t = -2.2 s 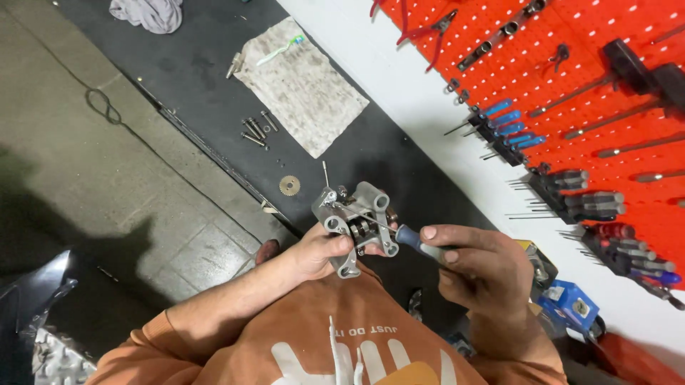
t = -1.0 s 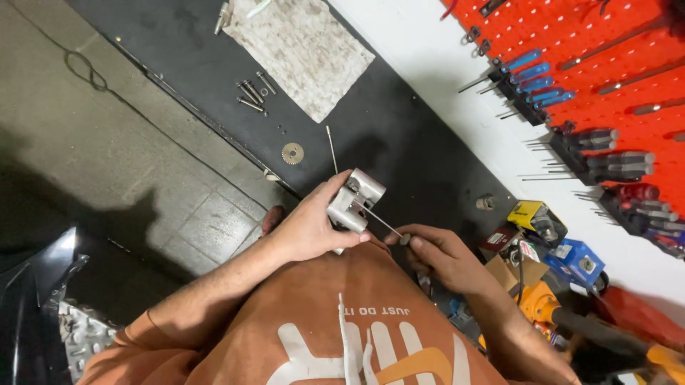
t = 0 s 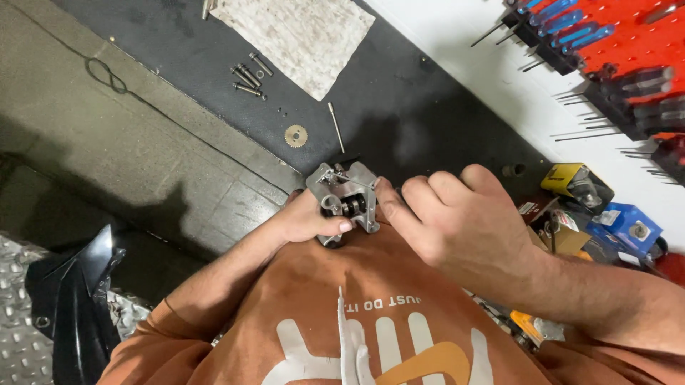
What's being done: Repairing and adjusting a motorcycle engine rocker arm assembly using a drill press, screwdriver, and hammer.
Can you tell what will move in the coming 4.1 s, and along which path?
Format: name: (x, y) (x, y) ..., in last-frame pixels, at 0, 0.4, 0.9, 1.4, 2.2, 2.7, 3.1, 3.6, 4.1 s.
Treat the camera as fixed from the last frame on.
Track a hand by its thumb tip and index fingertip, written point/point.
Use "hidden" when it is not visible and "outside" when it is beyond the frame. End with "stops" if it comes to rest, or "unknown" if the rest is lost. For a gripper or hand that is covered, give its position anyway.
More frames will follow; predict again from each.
silver rocker arm assembly: (346, 200) (343, 199) (342, 193) (346, 199) (352, 198) (352, 197) (355, 195) (350, 197) (350, 184)
dark-handled flathead screwdriver: (375, 187) (385, 194) (387, 202) (385, 203) (393, 208) (450, 207) (395, 190) (378, 189) (373, 204)
left hand: (351, 228)/(365, 189) (349, 227)/(368, 187) (354, 223)/(363, 181) (357, 231)/(366, 193) (362, 230)/(374, 202) (352, 216)/(382, 188) (353, 210)/(383, 185) (353, 216)/(373, 177) (359, 209)/(374, 176)
right hand: (413, 218)/(388, 185) (404, 225)/(378, 189) (400, 225)/(369, 192) (411, 234)/(364, 192) (394, 213)/(360, 193) (451, 213)/(424, 181) (414, 225)/(394, 177) (402, 228)/(375, 188) (374, 218)/(361, 186)

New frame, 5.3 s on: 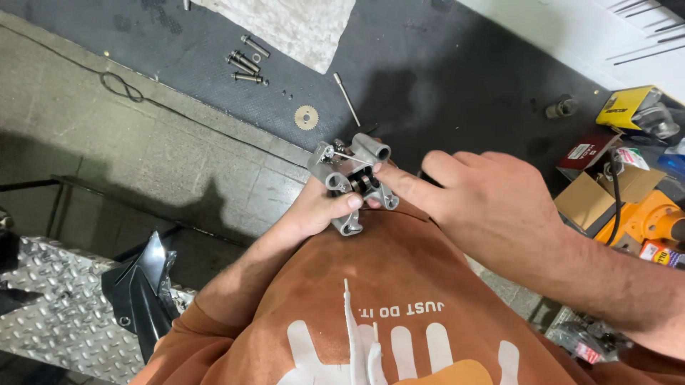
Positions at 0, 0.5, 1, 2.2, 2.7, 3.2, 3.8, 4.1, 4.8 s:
silver rocker arm assembly: (354, 180) (361, 184) (364, 187) (364, 170) (363, 167) (370, 189) (369, 198) (362, 196) (362, 192)
dark-handled flathead screwdriver: (381, 166) (400, 168) (411, 179) (405, 201) (400, 199) (412, 177) (402, 179) (476, 84) (462, 134)
left hand: (359, 200)/(379, 160) (374, 206)/(381, 167) (375, 213)/(382, 174) (369, 197)/(389, 141) (378, 204)/(383, 138) (376, 214)/(393, 175) (369, 218)/(390, 182) (355, 213)/(393, 176) (346, 199)/(397, 163)
right hand: (422, 203)/(389, 171) (435, 194)/(407, 168) (431, 197)/(397, 175) (420, 207)/(393, 179) (410, 207)/(380, 180) (426, 195)/(404, 167) (462, 165)/(419, 155) (484, 132)/(470, 85) (475, 172)/(481, 141)

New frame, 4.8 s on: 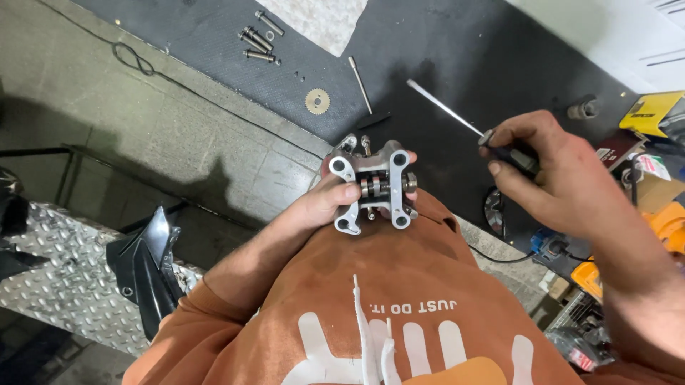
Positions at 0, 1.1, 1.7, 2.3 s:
silver rocker arm assembly: (371, 187) (387, 166) (405, 162) (412, 151)
dark-handled flathead screwdriver: (479, 134) (443, 138) stops
left hand: (355, 193)/(409, 159) (386, 163)/(392, 155) (405, 156)/(405, 141) (405, 177)/(424, 139)
right hand: (490, 174)/(499, 143) (402, 178)/(403, 158) (398, 179)/(405, 175) (387, 187)/(384, 175)

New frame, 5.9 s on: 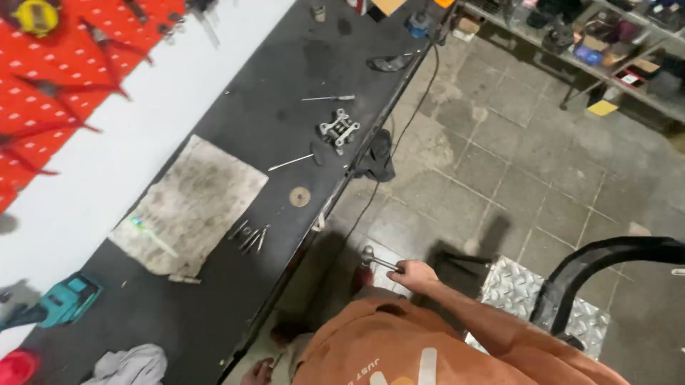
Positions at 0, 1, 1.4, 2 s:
ball-peen hammer: (378, 261) (597, 156) (611, 95) (668, 125)
left hand: (266, 354)/(270, 357) (447, 105)/(428, 112) (468, 116)/(453, 120) (530, 100)/(515, 102)
right hand: (386, 281)/(396, 282) (566, 149)/(559, 163) (606, 105)/(597, 107) (675, 124)/(656, 130)

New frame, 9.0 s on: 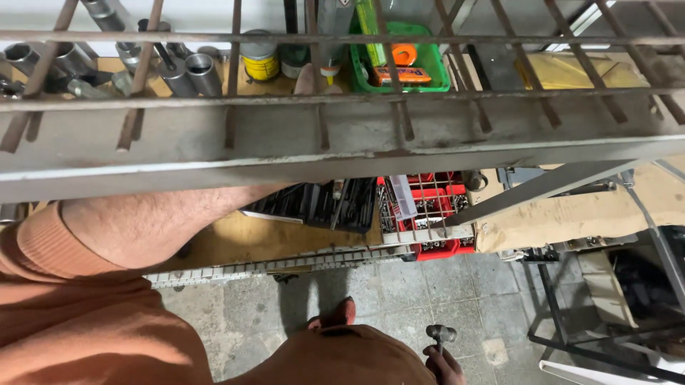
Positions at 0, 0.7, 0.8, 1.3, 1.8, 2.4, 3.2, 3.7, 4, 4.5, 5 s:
ball-peen hammer: (440, 339) (437, 338) (435, 337) (437, 331) (434, 328) (427, 326) (436, 314) (433, 316) (434, 314) (432, 314) hidden
dark blue box of bits and punches: (312, 203) (313, 196) (311, 195) (322, 184) (314, 180) (307, 166) stops
left hand: (297, 200)/(315, 174) (324, 186)/(341, 155) (322, 189)/(341, 156) (311, 177)/(317, 166) (308, 179)/(310, 165) (314, 171)/(316, 151) (311, 172)/(307, 139) (301, 180)/(314, 141) (298, 181)/(313, 139) (313, 149)/(308, 148) outside
right hand: (433, 350)/(427, 352) (430, 348)/(425, 350) (428, 348)/(423, 350) (430, 342)/(425, 343) (425, 348)/(424, 337) (421, 338)/(416, 336) (431, 325)/(430, 327) (430, 326)/(430, 330) (430, 325)/(430, 328) (427, 325)/(430, 330) (384, 293)/(384, 294)

